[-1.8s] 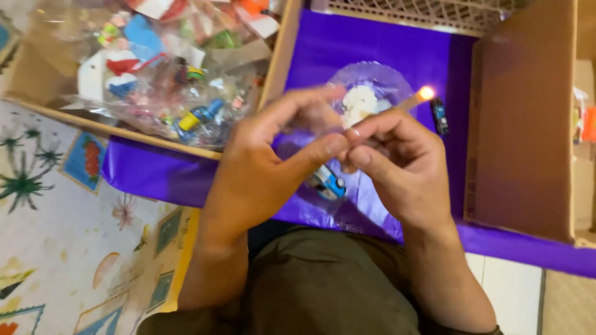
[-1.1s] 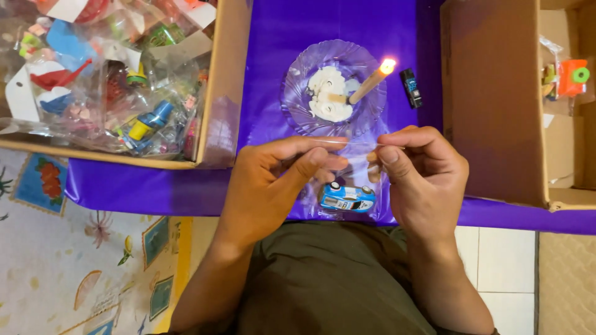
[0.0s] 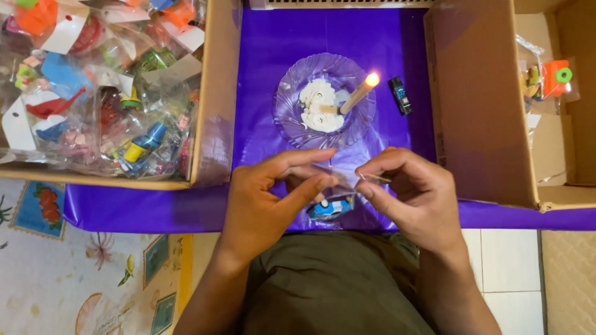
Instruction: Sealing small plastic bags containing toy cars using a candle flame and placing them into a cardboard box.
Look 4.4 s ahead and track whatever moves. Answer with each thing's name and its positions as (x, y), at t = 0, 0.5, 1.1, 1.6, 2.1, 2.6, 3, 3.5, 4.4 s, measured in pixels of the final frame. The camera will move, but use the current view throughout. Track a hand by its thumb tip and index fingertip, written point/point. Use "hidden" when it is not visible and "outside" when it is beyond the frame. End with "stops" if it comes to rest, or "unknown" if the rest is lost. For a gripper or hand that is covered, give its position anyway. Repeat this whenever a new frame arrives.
clear plastic bag with blue toy car: (337, 195) (345, 194) (341, 201) (341, 206) (340, 209) (339, 208) (339, 207) (341, 204) (364, 215)
left hand: (330, 181)/(332, 153) (340, 187)/(335, 173) (342, 190)/(338, 185) (338, 195)/(335, 190) (342, 199)/(335, 196) (341, 195)/(337, 192) (340, 193)/(337, 191) (341, 190)/(337, 190) (360, 186)/(362, 177)
right hand: (359, 187)/(364, 174) (355, 185)/(360, 179) (352, 188)/(368, 185) (345, 196)/(355, 190) (343, 192)/(349, 177) (347, 186)/(346, 178) (346, 187)/(354, 186) (344, 185)/(349, 170) (397, 166)/(378, 161)

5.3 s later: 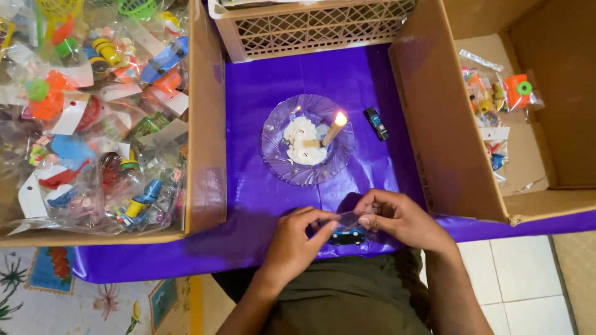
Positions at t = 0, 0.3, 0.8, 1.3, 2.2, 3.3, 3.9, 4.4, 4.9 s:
clear plastic bag with blue toy car: (347, 230) (340, 222) (323, 231) (320, 236) (321, 230) stops
left hand: (334, 224)/(340, 218) (322, 214)/(328, 211) (306, 215)/(311, 208) (309, 214)/(313, 209) (306, 207)/(306, 207) (302, 211)/(304, 209) (303, 216)/(307, 210) (304, 222)/(318, 206) (300, 218)/(314, 204)
right hand: (359, 220)/(358, 217) (354, 207)/(353, 205) (332, 214)/(332, 203) (328, 221)/(323, 206) (335, 205)/(332, 200) (332, 207)/(340, 213) (344, 211)/(336, 212) (340, 210)/(325, 208) (354, 209)/(340, 209)

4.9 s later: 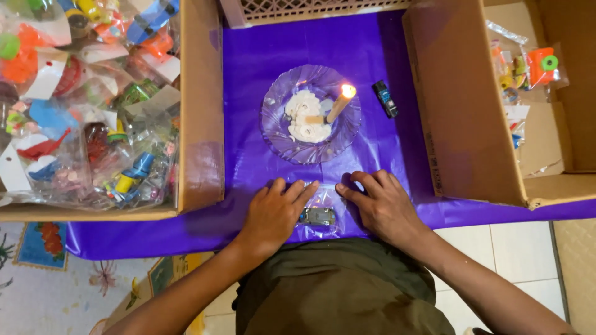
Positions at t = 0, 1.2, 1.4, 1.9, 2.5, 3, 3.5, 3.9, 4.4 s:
left hand: (300, 200)/(314, 186) (311, 212)/(327, 189) (315, 215)/(322, 191) (307, 212)/(319, 191) (310, 200)/(320, 187) (313, 185)/(313, 185) (312, 188)/(309, 185) (305, 194)/(306, 195) (303, 198)/(311, 196)
right hand: (357, 192)/(342, 191) (345, 206)/(343, 196) (346, 204)/(342, 196) (340, 202)/(333, 188) (346, 201)/(343, 194) (332, 188)/(334, 184) (334, 195)/(334, 191) stops

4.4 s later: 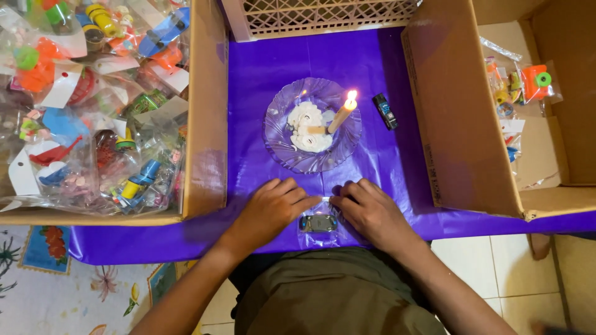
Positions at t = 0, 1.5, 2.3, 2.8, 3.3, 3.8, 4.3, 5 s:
clear plastic bag with blue toy car: (319, 221) (319, 223) (319, 223) (324, 224) (321, 222) (324, 223) (324, 222) (326, 211)
left hand: (305, 206)/(313, 204) (282, 219)/(312, 198) (286, 216)/(307, 199) (306, 224)/(327, 203) (299, 211)/(306, 203) (318, 199)/(315, 198) stops
right hand: (336, 202)/(336, 204) (367, 208)/(342, 205) (366, 210)/(342, 204) (361, 212)/(341, 204) (362, 214)/(341, 204) (347, 222)/(340, 204) (349, 216)/(343, 197) (335, 202)/(337, 190)

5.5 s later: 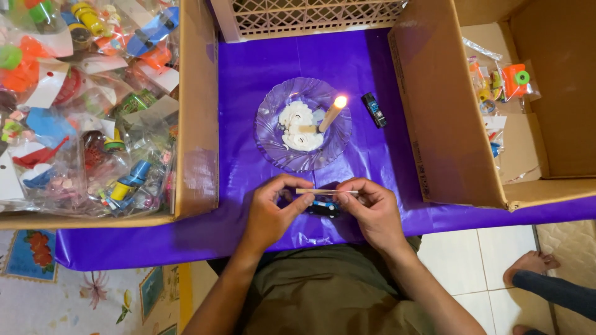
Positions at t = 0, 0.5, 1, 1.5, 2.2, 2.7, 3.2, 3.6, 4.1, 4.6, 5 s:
clear plastic bag with blue toy car: (323, 204) (322, 193) (325, 188) (326, 180) (313, 153) (309, 143) (310, 142) (313, 144) (318, 154) (305, 141) (305, 138)
left hand: (314, 197)/(310, 185) (310, 184)/(310, 180) (306, 175)/(305, 167) (303, 168)/(301, 163) (285, 138)/(287, 139) (279, 126)/(281, 129) (285, 124)/(280, 123) (286, 126)/(283, 123) (289, 139)/(287, 138) (275, 127)/(277, 131) (275, 123)/(275, 126)
right hand: (338, 194)/(339, 191) (341, 181)/(343, 181) (348, 173)/(347, 172) (349, 160)/(349, 164) (339, 129)/(338, 134) (338, 119)/(338, 124) (336, 121)/(337, 126) (338, 126)/(334, 125) (347, 132)/(339, 133) (329, 116)/(330, 121) (330, 113)/(331, 120)

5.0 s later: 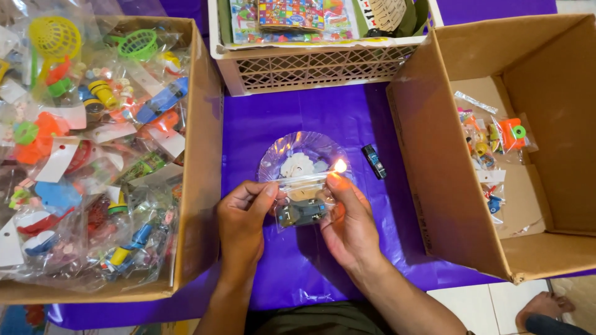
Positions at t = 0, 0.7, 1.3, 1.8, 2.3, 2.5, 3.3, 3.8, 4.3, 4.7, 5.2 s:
clear plastic bag with blue toy car: (304, 201) (302, 202) (305, 201) (304, 201) (305, 199) (306, 200) (320, 198) (333, 193) (345, 193) (355, 198) (370, 205)
left hand: (274, 186)/(274, 187) (273, 184)/(274, 187) (277, 184)/(278, 186) (273, 185)/(274, 187) (275, 184)/(278, 185) (276, 184)/(278, 186) (289, 184)/(290, 182) (304, 180)/(306, 183) (318, 178)/(320, 180) (329, 177)/(330, 179) (340, 184)/(341, 190)
right hand: (329, 179)/(330, 185) (325, 175)/(326, 181) (328, 174)/(328, 181) (329, 179)/(329, 184) (333, 178)/(334, 187) (335, 178)/(337, 189) (348, 176)/(351, 187) (361, 173)/(363, 182) (374, 174)/(373, 180) (386, 180)/(384, 185) (403, 187)/(394, 194)

